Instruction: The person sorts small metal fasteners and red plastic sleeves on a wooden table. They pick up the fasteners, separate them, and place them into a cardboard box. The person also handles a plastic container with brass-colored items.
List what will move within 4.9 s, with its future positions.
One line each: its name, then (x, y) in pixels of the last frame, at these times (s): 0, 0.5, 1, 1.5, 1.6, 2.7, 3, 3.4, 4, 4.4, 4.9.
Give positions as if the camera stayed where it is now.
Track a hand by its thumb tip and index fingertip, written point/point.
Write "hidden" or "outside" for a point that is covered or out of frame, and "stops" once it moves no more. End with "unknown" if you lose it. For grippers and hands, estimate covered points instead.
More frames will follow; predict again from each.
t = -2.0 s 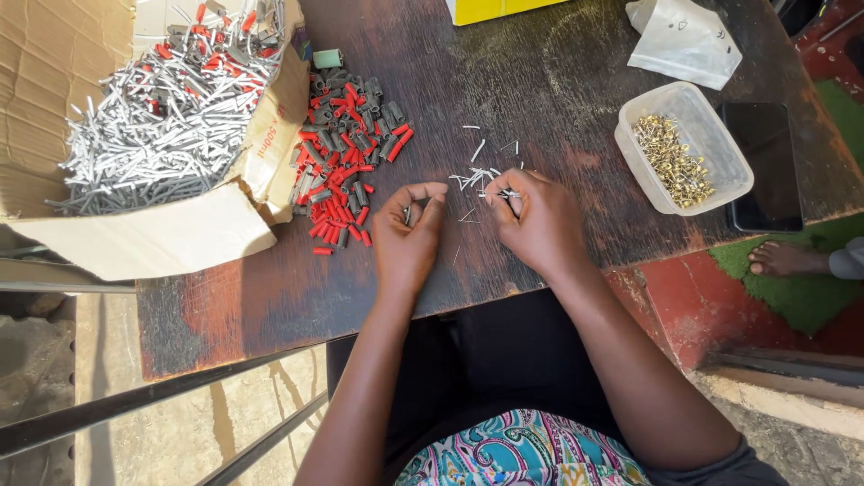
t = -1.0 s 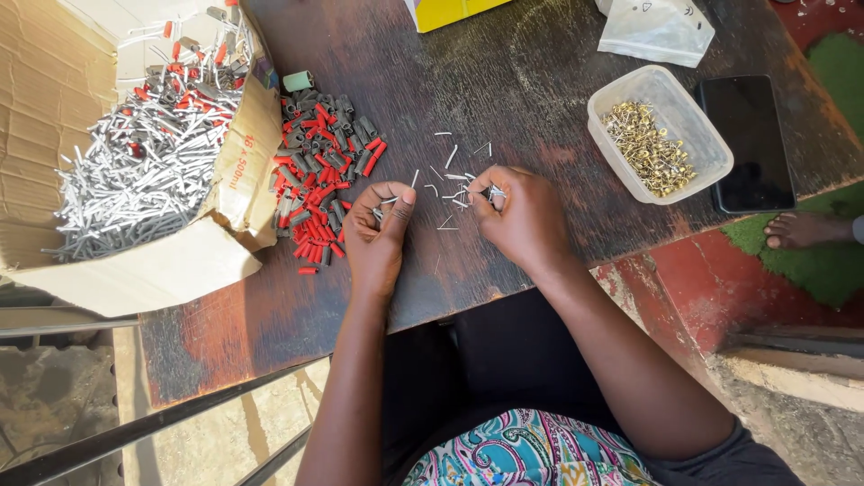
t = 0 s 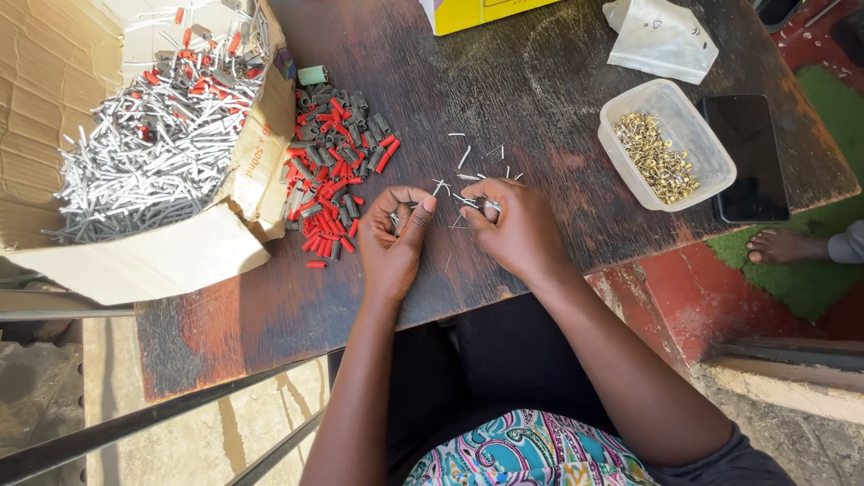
bunch of white wire sleeves: (487, 205) (509, 202) (507, 206) (524, 209) (506, 209) (545, 195) (544, 193) (569, 178) (541, 193) (547, 184) (572, 187)
small bunch of white wire pieces: (398, 216) (392, 220) (394, 221) (396, 221) (396, 220) (396, 224) (390, 221) (408, 246) (415, 243) (418, 195) (423, 192)
left hand: (435, 198)/(428, 199) (428, 198)/(424, 199) (430, 200)/(425, 201) (428, 199)/(425, 202) (428, 200)/(425, 202) (428, 202)/(424, 205) (418, 200)/(417, 204) (392, 218)/(395, 216) (405, 220)/(414, 202) (440, 203)/(436, 183) (445, 195)/(441, 196)
right hand: (468, 214)/(464, 197) (483, 214)/(479, 202) (486, 206)/(479, 203) (491, 216)/(487, 202) (478, 218)/(477, 205) (520, 202)/(514, 181) (523, 200)/(518, 194) (550, 180)/(547, 175) (516, 194)/(513, 180) (524, 186)/(522, 181) (567, 160)/(558, 161)

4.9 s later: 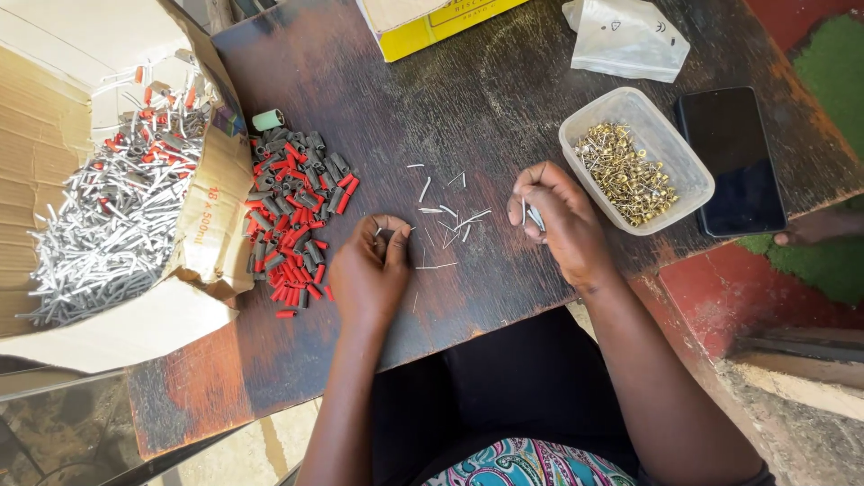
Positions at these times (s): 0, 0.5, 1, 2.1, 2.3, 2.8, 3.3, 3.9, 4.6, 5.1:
bunch of white wire sleeves: (533, 216) (496, 218) (518, 207) (521, 217) (499, 229) (493, 250) (427, 267) (463, 254) (491, 182) (503, 182)
small bunch of white wire pieces: (382, 232) (365, 253) (349, 268) (345, 273) (347, 273) (344, 275) (358, 277) stops
left hand: (405, 234)/(402, 234) (393, 232)/(395, 234) (372, 239)/(374, 247) (366, 248)/(369, 250) (368, 249)/(371, 252) (363, 248)/(366, 251) (385, 256)/(388, 254) (377, 256)/(383, 252) stops
right hand: (524, 189)/(517, 189) (480, 227)/(474, 227) (518, 191)/(508, 191) (486, 224)/(479, 208) (473, 246)/(469, 230) (478, 231)/(468, 228) (390, 280)/(388, 268) (438, 226)/(431, 230) (464, 192)/(462, 182) (484, 161)/(475, 153)

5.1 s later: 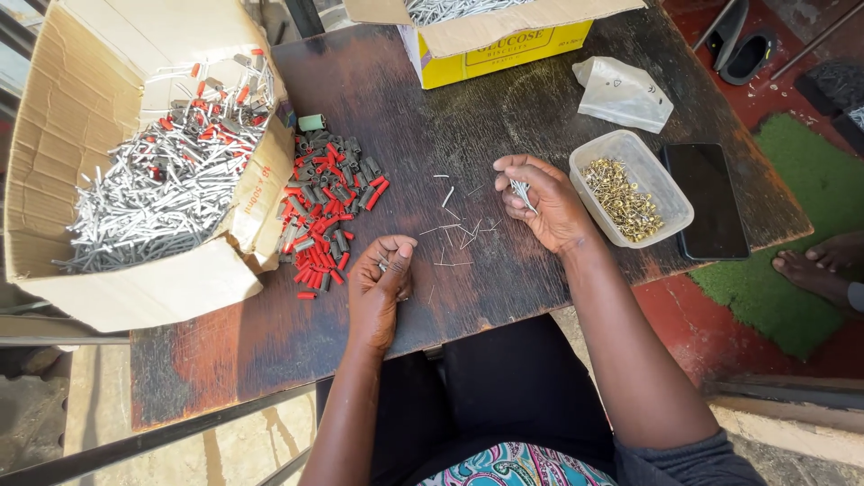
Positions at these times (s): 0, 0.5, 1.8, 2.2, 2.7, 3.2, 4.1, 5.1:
bunch of white wire sleeves: (521, 193) (472, 193) (439, 303) (430, 289) (479, 237) outside hidden hidden
left hand: (409, 246)/(413, 244) (408, 246)/(412, 244) (413, 241)/(433, 241) (358, 283)/(433, 229) (415, 247)/(410, 229) (446, 265)/(429, 241) (443, 249)/(427, 215) (485, 318)/(402, 220)
right hand: (507, 173)/(499, 166) (456, 206)/(452, 201) (424, 250)/(404, 269) (425, 253)/(426, 266) (476, 200)/(459, 206) outside (478, 209)/(471, 194) (519, 251)/(484, 239)

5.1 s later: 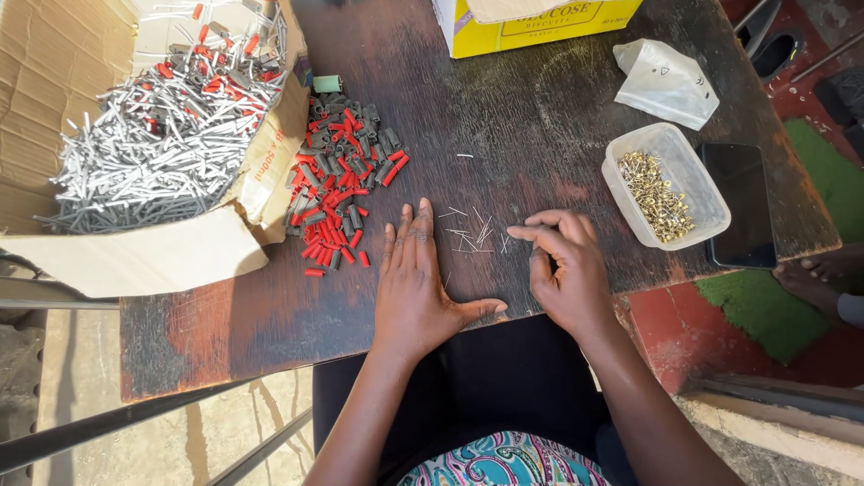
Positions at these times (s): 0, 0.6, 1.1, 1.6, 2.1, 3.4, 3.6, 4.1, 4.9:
small pile of thin metal pins: (477, 236) (477, 236) (477, 236) (477, 236) (477, 236) (477, 236) (477, 236) (453, 247) (454, 251)
left hand: (507, 314)/(427, 203) (504, 312)/(445, 216) (509, 293)/(472, 205) (500, 291)/(486, 223) (493, 282)/(479, 218) (421, 227)/(426, 204) (404, 226)/(410, 203) (415, 240)/(416, 212) (485, 320)/(433, 251)
right hand: (547, 246)/(511, 230) (490, 221)/(480, 188) (478, 176)/(477, 168) (473, 158)/(468, 148) (482, 185)/(475, 171) (476, 204)/(454, 200) (495, 174)/(465, 174) (459, 229)/(456, 222) (454, 241)/(452, 235)

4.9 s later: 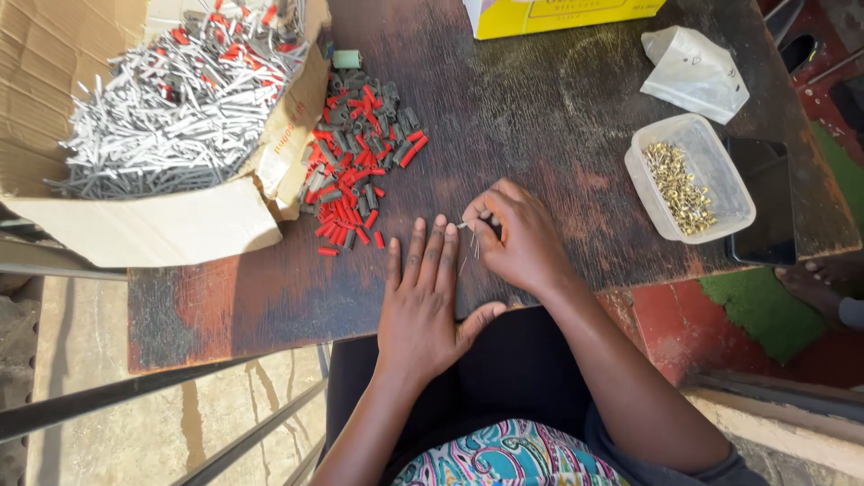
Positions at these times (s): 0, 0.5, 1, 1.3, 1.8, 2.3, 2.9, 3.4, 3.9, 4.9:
left hand: (506, 306)/(455, 234) (484, 273)/(456, 221) (469, 271)/(452, 222) (444, 327)/(448, 323) (505, 281)/(476, 213) (476, 262)/(454, 209) (470, 354)/(466, 362) (465, 358)/(459, 318) (460, 350)/(453, 327) (504, 347)/(516, 344)
right hand: (474, 226)/(473, 219) (475, 224)/(476, 219) (482, 215)/(482, 217) (484, 221)/(484, 218) (512, 189)/(502, 189) outside (521, 220)/(517, 211) (525, 220)/(522, 209) (523, 219)/(520, 210) (677, 227)/(686, 227)

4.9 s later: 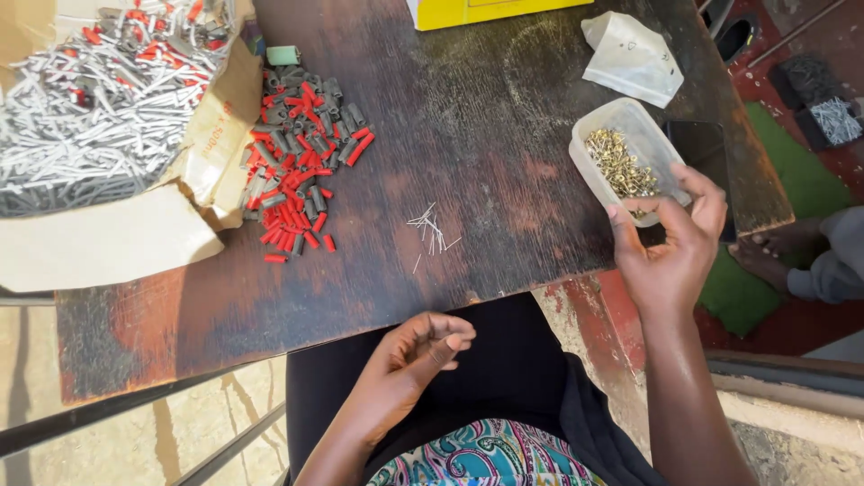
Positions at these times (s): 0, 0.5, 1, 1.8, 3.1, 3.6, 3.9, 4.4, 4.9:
clear plastic container of brass pieces: (629, 161) (485, 299) (426, 371) (434, 333) (599, 148) stops
left hand: (457, 340)/(471, 334) (386, 316)/(438, 304) (381, 366)/(394, 346) (385, 343)/(387, 322) (183, 198)/(124, 176) (194, 205)/(148, 184) (185, 206)/(144, 184) (185, 207)/(151, 188) (188, 212)/(156, 187)
right hand: (617, 206)/(626, 206) (538, 348)/(544, 339) (518, 222)/(493, 202) (448, 310)/(391, 310) (387, 163)/(379, 117) outside/(209, 23) (195, 15)/(220, 22) (143, 16)/(191, 34) (145, 15)/(195, 38)

